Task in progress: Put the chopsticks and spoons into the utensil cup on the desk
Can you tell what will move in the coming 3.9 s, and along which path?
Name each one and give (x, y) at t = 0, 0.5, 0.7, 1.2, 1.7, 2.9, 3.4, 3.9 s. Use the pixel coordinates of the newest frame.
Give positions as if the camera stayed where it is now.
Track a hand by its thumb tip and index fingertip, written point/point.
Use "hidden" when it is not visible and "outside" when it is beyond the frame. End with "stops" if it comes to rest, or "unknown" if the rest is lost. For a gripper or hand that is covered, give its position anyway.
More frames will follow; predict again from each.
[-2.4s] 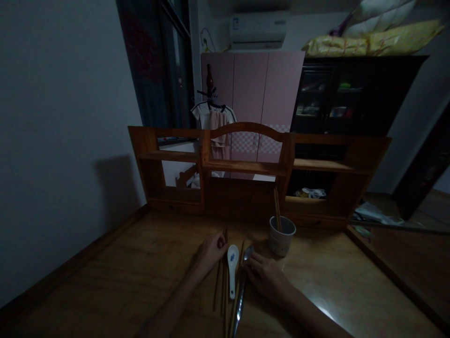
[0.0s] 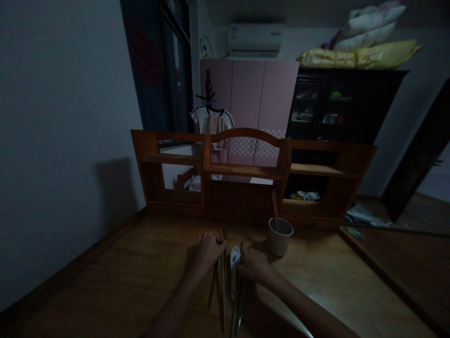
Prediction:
light wooden chopsticks: (229, 284) (227, 275) (225, 279) (274, 285) (304, 294) (281, 280) (281, 283) (283, 286)
left hand: (222, 240)/(221, 246) (213, 226)/(212, 234) (211, 223)/(211, 230) (261, 242)/(259, 240) (297, 263)/(301, 256) (282, 262)/(283, 250) (286, 270)/(284, 259) (287, 273)/(285, 260)

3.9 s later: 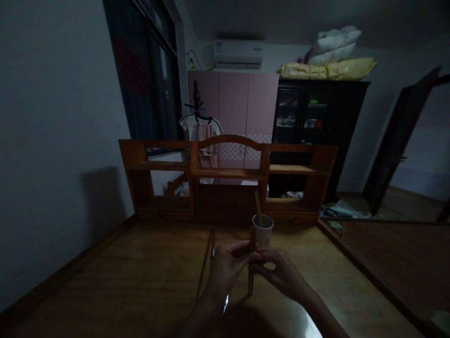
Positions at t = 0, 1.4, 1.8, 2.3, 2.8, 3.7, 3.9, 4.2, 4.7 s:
light wooden chopsticks: (252, 262) (255, 259) (279, 209) (270, 206) (269, 210) stops
left hand: (260, 255)/(260, 246) (223, 226)/(223, 216) (204, 221)/(202, 231) (209, 228)/(205, 238) stops
right hand: (251, 267)/(250, 271) (254, 266)/(252, 267) (282, 210)/(280, 211) (268, 210)/(273, 217) (266, 217)/(269, 221) (266, 213)/(271, 217) (268, 207)/(272, 208) (267, 204)/(269, 208) (266, 206)/(267, 209)

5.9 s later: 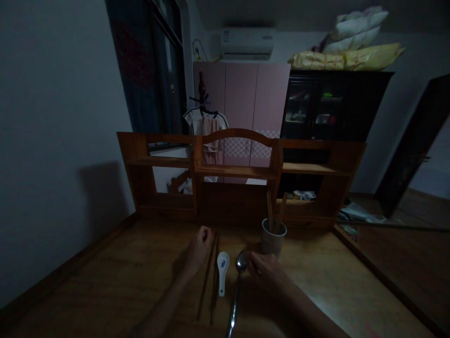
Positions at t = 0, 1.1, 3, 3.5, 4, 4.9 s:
left hand: (211, 231)/(211, 235) (213, 242)/(215, 242) (212, 240)/(215, 242) (208, 235)/(212, 239) (207, 237)/(210, 235) (217, 245)/(214, 245)
right hand: (249, 263)/(246, 265) (246, 269)/(242, 272) (243, 272)/(243, 278) stops

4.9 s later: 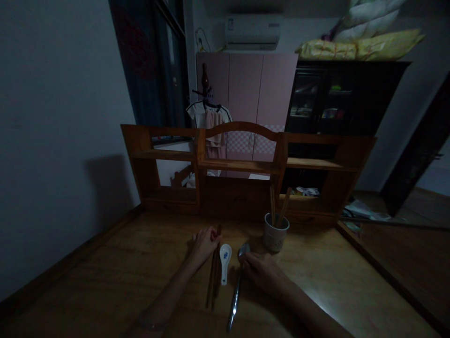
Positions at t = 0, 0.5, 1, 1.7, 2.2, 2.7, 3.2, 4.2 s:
dark wooden chopsticks: (213, 267) (213, 267) (214, 267) (214, 268) (214, 268) (213, 269) (209, 270) (202, 272)
left hand: (219, 237)/(216, 237) (219, 239)/(215, 241) (221, 240)/(215, 242) (218, 233)/(218, 237) (214, 227)/(217, 232) (220, 233)/(215, 236) (220, 241)/(217, 241) (219, 238)/(218, 239)

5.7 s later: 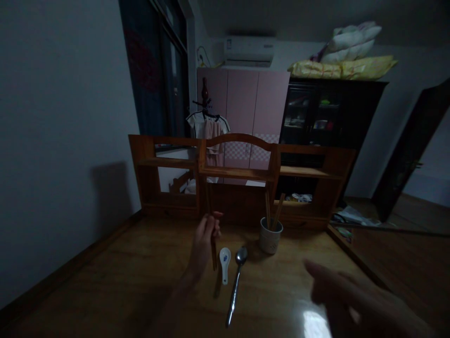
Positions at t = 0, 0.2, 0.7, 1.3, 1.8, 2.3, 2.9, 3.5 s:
dark wooden chopsticks: (212, 230) (267, 256) (288, 275) (331, 202) (287, 211) (285, 212) (288, 209) (288, 209)
left hand: (216, 219)/(221, 219) (263, 261)/(271, 269) (267, 291)/(270, 303) (233, 293)/(232, 299) unknown
right hand: (305, 281)/(295, 253) (275, 255)/(267, 243) (290, 254)/(289, 258) (323, 194)/(321, 196) (290, 201)/(291, 203) (285, 208)/(287, 211) (314, 202)/(317, 200) (247, 252)/(244, 252)

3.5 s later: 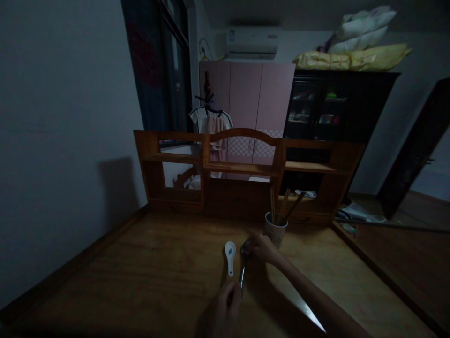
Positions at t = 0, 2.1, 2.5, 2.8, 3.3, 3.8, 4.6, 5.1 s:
large metal spoon: (243, 271) (274, 211) (271, 212) (271, 212) (272, 212) (270, 217) stops
slim metal spoon: hidden (244, 272) (244, 272) (244, 272) (244, 272) (246, 268) (249, 260) (263, 247)
right hand: (252, 246)/(249, 246) (272, 198)/(269, 199) (272, 205)/(266, 204) (273, 205)/(267, 205) (276, 200)/(268, 194) unknown

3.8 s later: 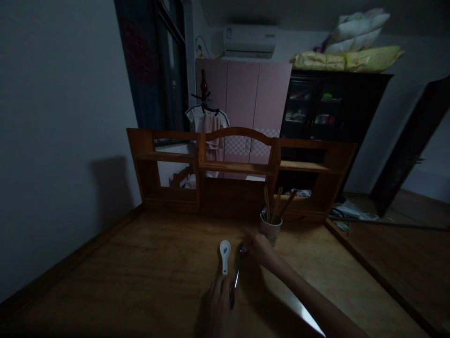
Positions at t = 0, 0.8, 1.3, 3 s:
slim metal spoon: (240, 267) (243, 259) (256, 246) (273, 222)

